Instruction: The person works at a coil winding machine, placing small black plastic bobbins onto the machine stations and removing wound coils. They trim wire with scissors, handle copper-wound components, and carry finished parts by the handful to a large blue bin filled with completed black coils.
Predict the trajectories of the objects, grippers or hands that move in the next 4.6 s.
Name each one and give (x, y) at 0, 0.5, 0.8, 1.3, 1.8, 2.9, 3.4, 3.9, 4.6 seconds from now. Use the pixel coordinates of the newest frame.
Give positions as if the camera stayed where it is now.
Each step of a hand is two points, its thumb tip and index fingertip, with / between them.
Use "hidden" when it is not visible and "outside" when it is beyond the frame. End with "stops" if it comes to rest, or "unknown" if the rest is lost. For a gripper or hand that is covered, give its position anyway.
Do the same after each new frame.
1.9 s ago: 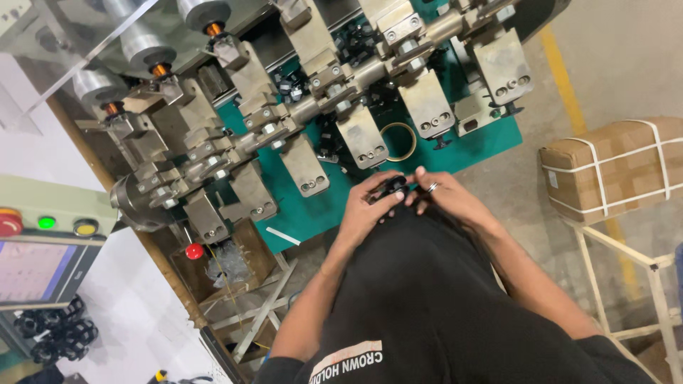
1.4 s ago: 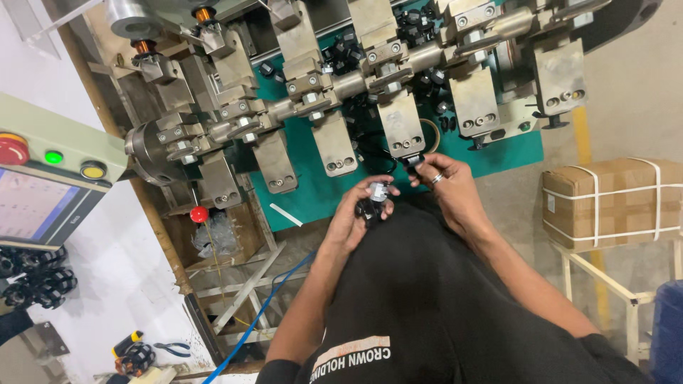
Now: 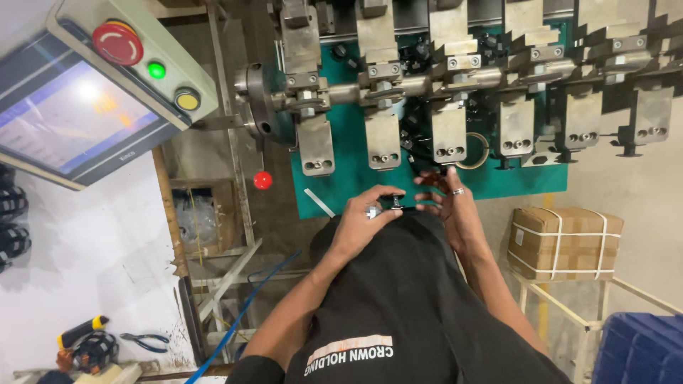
black plastic bobbin: (393, 202) (385, 178) stops
black plastic bobbin: (372, 212) (325, 199) (322, 202) (318, 185) (322, 181) (321, 186) stops
roll of white tape: (471, 150) (471, 150) (471, 150) (471, 150) (471, 150) (447, 159) (452, 151) (458, 144) (397, 173)
black-handled scissors: (420, 153) (420, 153) (420, 153) (420, 153) (420, 153) (374, 174) (366, 179) (368, 177) (347, 178)
left hand: (399, 212)/(399, 191) (350, 199)/(349, 185) (349, 205)/(339, 187) (326, 211)/(301, 190) (316, 207)/(304, 193) (377, 204)/(383, 187) (367, 211)/(369, 191) (372, 209)/(375, 188) (345, 208)/(365, 194)
right hand: (438, 178)/(420, 181) (394, 187)/(389, 187) (384, 183)/(373, 186) (342, 191)/(330, 193) (340, 185)/(330, 188) (434, 175)/(435, 164) (413, 125)/(413, 104) (472, 148)/(471, 122) (415, 189)/(413, 177)

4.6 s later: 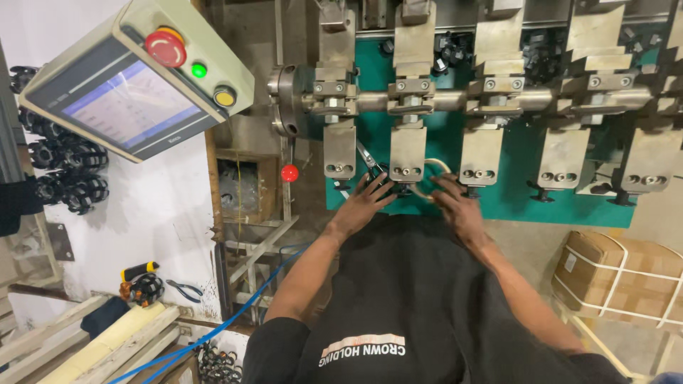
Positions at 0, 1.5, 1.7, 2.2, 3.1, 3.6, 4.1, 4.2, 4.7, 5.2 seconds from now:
roll of white tape: (431, 179) (378, 232) (376, 244) (382, 240) (389, 239) (391, 240) (396, 240) (394, 240) (418, 229) (388, 148)
left hand: (373, 205)/(395, 195) (352, 200)/(334, 182) (371, 223)/(366, 218) (370, 216)/(358, 202) (363, 190)/(359, 183) (382, 216)/(381, 214) (390, 222)/(382, 210) (393, 223)/(390, 218) (362, 196)/(331, 178) (345, 208)/(334, 190)
right hand: (449, 197)/(449, 185) (382, 221)/(379, 225) (374, 226)/(371, 228) (382, 222)/(381, 225) (390, 221)/(387, 219) (390, 223)/(387, 224) (394, 224)/(391, 223) (394, 227)/(390, 224) (406, 222)/(410, 211) (375, 181)/(386, 160)

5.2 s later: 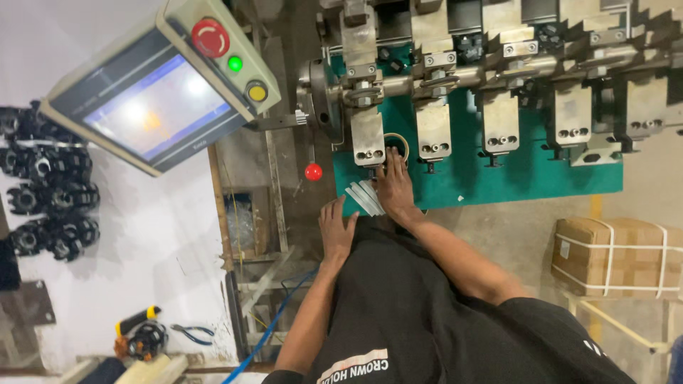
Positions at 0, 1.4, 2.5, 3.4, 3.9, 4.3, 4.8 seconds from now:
left hand: (358, 213)/(345, 197) (561, 318)/(554, 308) outside outside outside outside outside
right hand: (384, 182)/(393, 160) outside outside outside outside outside outside

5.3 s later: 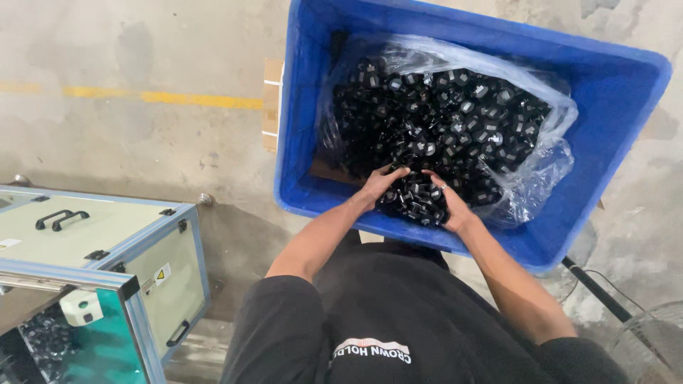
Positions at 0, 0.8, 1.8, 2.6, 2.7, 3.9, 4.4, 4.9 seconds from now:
handful of black plastic bobbins: (414, 198) (389, 182) (374, 233) (369, 251) (363, 256) (149, 355) (116, 360) (118, 364)
left hand: (411, 167)/(410, 165) (385, 141)/(389, 146) (355, 201)/(362, 195) (355, 221)/(363, 214) (349, 224)/(356, 216) (143, 353)/(149, 342) (122, 357)/(129, 347) (121, 355)/(129, 346)
right hand: (426, 164)/(412, 166) (393, 147)/(383, 155) (387, 189)/(379, 191) (387, 211)/(380, 202) (377, 214)/(370, 206) (143, 331)/(156, 320) (118, 340)/(129, 340) (121, 345)/(126, 334)

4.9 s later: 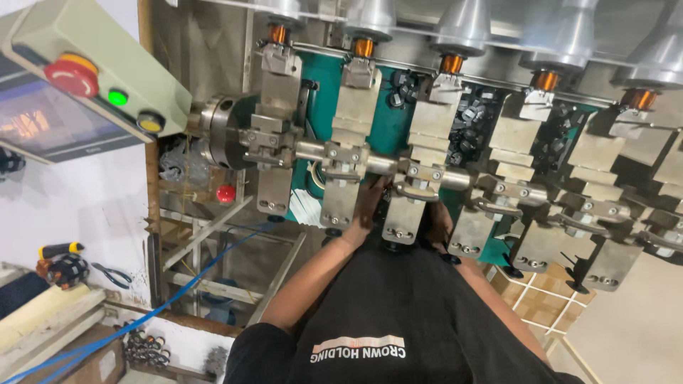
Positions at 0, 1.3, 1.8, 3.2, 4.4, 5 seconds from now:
handful of black plastic bobbins: (406, 219) (404, 194) (403, 171) (414, 149) (414, 149) hidden
black plastic bobbin: hidden hidden hidden hidden (423, 294) (455, 383)
left hand: (387, 178)/(392, 182) (401, 209)/(400, 166) (407, 190)/(401, 144) (333, 197)/(331, 186) (349, 223)/(344, 198) (457, 294)/(453, 281)
right hand: (423, 214)/(425, 201) (405, 210)/(413, 179) (405, 218)/(409, 193) (355, 200)/(345, 180) (421, 280)/(422, 272) (461, 369)/(459, 362)

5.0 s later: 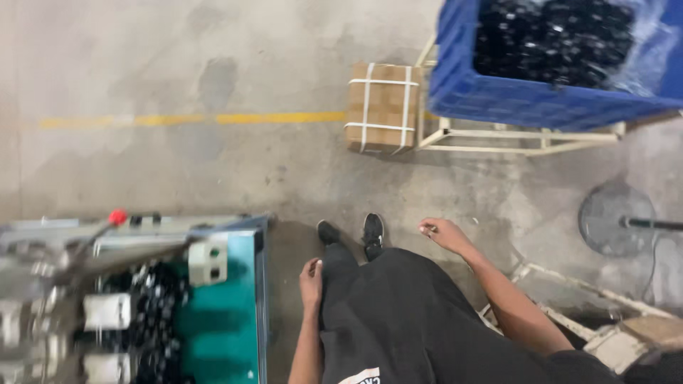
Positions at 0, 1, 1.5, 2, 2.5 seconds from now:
black plastic bobbin: (429, 229) (564, 81) (582, 71) hidden hidden
left hand: (323, 257)/(321, 255) (525, 50)/(515, 50) (523, 58)/(512, 75) (530, 32)/(498, 72) (531, 44)/(504, 72)
right hand: (406, 231)/(406, 228) (560, 70)/(548, 72) (572, 55)/(565, 56) (562, 1)/(567, 9) outside/(553, 24)

